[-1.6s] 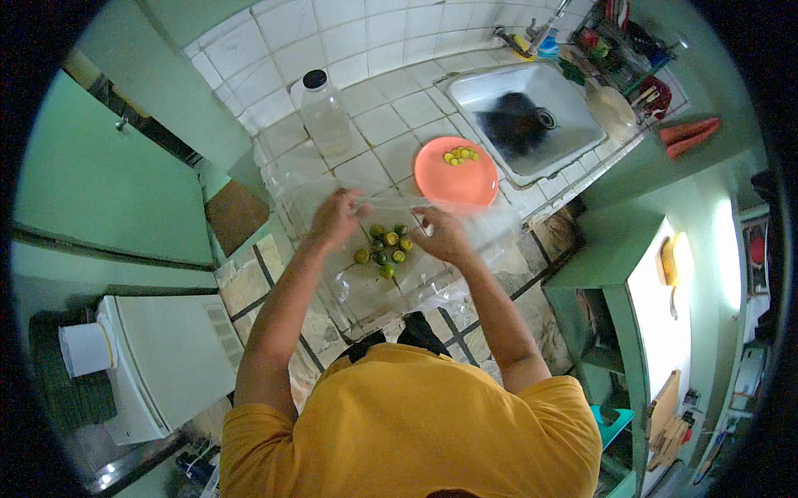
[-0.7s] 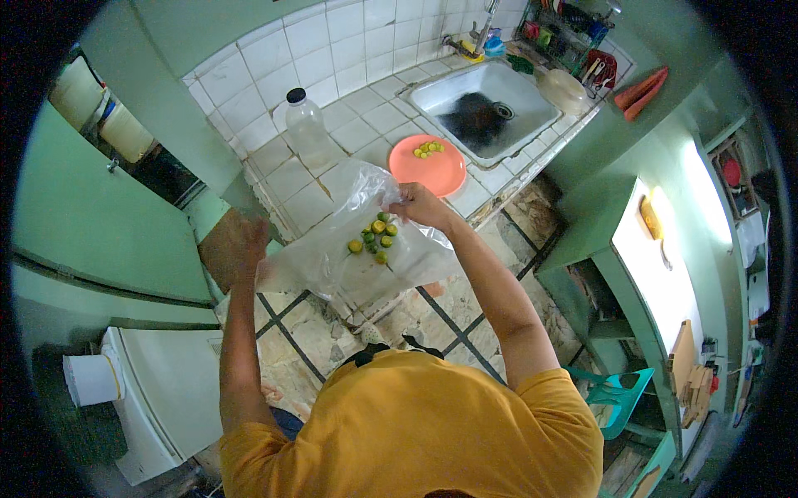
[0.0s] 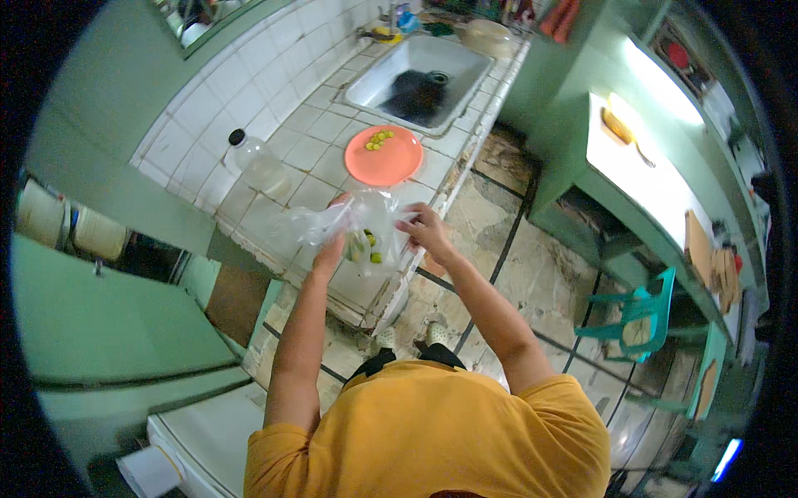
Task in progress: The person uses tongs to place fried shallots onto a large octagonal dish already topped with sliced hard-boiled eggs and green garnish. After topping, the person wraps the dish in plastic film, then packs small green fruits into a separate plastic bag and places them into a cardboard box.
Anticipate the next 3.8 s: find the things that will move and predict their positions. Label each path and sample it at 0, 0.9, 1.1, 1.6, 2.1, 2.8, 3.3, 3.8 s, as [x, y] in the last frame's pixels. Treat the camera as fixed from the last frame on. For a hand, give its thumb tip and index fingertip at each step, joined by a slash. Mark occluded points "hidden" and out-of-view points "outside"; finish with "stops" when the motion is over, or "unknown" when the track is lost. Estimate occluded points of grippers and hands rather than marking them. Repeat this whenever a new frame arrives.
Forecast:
clear plastic bag of small green citrus fruits: [362, 234] [527, 238] [612, 306] [662, 356] [644, 371] [684, 322] [664, 324] [681, 332]
left hand: [350, 215]/[351, 201] [544, 263]/[547, 248] [609, 329]/[622, 309] [654, 369]/[652, 370] [632, 377]/[633, 368] [687, 334]/[679, 335] [649, 331]/[643, 331] [681, 327]/[683, 324]
right hand: [397, 222]/[408, 209] [598, 324]/[620, 303] [590, 326]/[626, 312] [681, 354]/[688, 344] [658, 388]/[658, 381] [684, 331]/[682, 334] [660, 340]/[677, 318] [675, 351]/[675, 347]

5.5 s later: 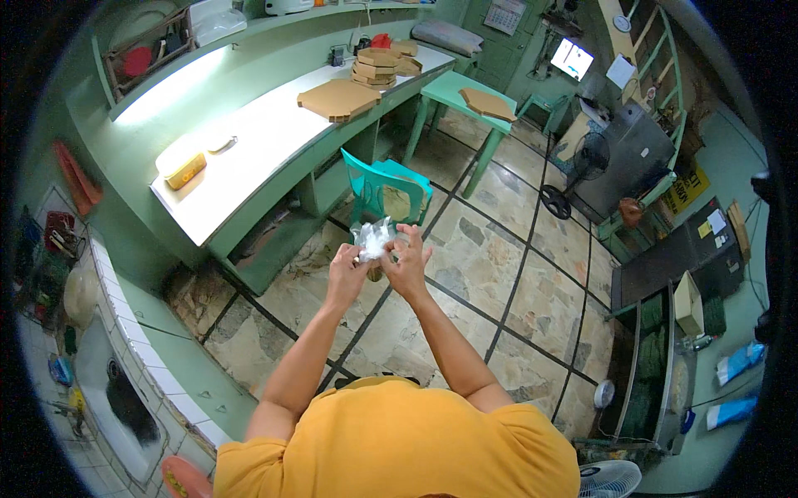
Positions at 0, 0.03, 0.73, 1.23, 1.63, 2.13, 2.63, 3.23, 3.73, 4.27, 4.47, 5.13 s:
clear plastic bag of small green citrus fruits: [374, 249] [369, 248] [315, 219] [309, 155] [330, 138] [350, 138] [308, 138] [268, 137] stops
brown paper bag: hidden hidden hidden hidden outside outside [155, 19] [141, 20] [242, 32] [353, 67] [374, 85] [378, 96]
left hand: [370, 262]/[365, 253] [365, 262]/[359, 254] [297, 189]/[303, 194] [316, 108]/[315, 112] [321, 96]/[307, 88] [196, 20]/[189, 14] [132, 31]/[127, 30] [113, 24]/[110, 25] [221, 41]/[225, 43] [330, 70]/[341, 74] [338, 93]/[340, 86] [363, 112]/[366, 117]
right hand: [379, 255]/[385, 252] [373, 253]/[379, 250] [309, 193]/[308, 185] [311, 107]/[314, 109] [330, 79]/[333, 80] [342, 82]/[345, 83] [284, 77]/[287, 78] [251, 95]/[254, 96] [273, 40]/[271, 45] [378, 95]/[372, 94] [404, 105]/[404, 106] [371, 108]/[374, 108]

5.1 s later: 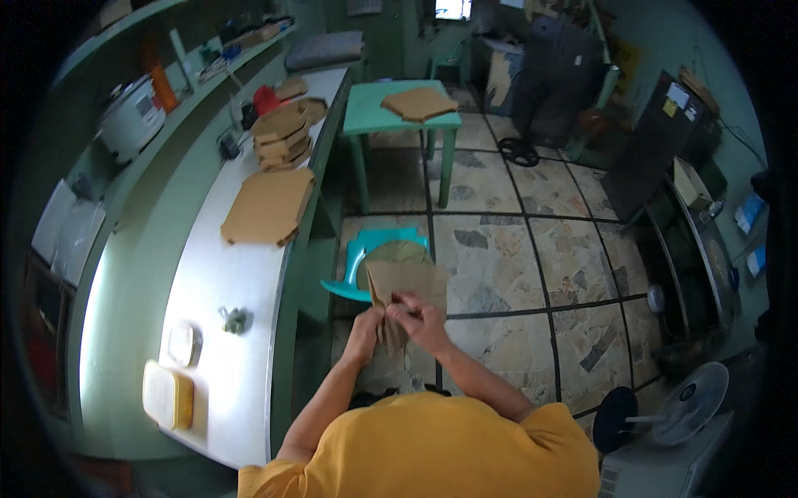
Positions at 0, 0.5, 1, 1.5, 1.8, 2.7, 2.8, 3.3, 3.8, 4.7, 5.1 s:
clear plastic bag of small green citrus fruits: [233, 321] [233, 321] [233, 321] [233, 321] [233, 321] [230, 314] [253, 312] [400, 342] hidden hidden hidden
brown paper bag: [405, 296] [407, 320] [371, 335] [348, 349] [274, 368] [244, 334] [254, 333] [389, 320] [554, 306] [643, 188] [683, 185]
left hand: [379, 311]/[388, 315] [374, 319]/[383, 308] [394, 352]/[410, 314] [333, 362]/[342, 327] [289, 379]/[289, 347] [246, 355]/[246, 332] [255, 352]/[255, 328] [370, 335]/[377, 305] [511, 309]/[525, 277] [625, 182]/[621, 173] [671, 181]/[667, 182]
right hand: [395, 307]/[393, 296] [428, 321]/[411, 305] [391, 342]/[381, 333] [347, 362]/[339, 357] [296, 375]/[292, 374] [189, 296]/[196, 292] [201, 290]/[207, 285] [394, 327]/[397, 330] [537, 362]/[553, 345] [644, 203]/[642, 202] [689, 191]/[688, 190]

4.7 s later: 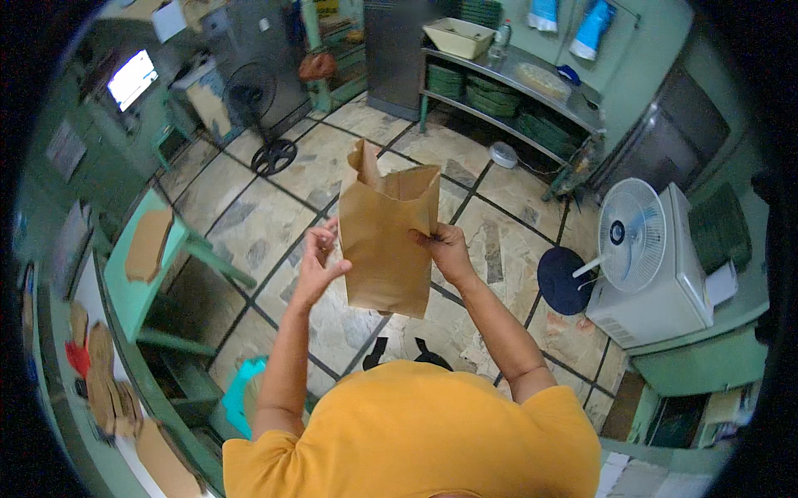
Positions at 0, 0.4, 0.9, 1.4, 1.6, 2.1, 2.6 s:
brown paper bag: [388, 237] [468, 98] [478, 73] [470, 92] [469, 71] [481, 45] [493, 30]
left hand: [347, 256]/[332, 228] [443, 100]/[437, 101] [462, 71]/[460, 79] [469, 79]/[467, 73] [466, 58]/[468, 52] [474, 39]/[472, 41] [437, 60]/[435, 64]
right hand: [411, 236]/[408, 230] [487, 89]/[483, 86] [490, 83]/[484, 88] [469, 97]/[469, 104] [469, 80]/[466, 90] [490, 47]/[486, 49] [496, 31]/[499, 36]

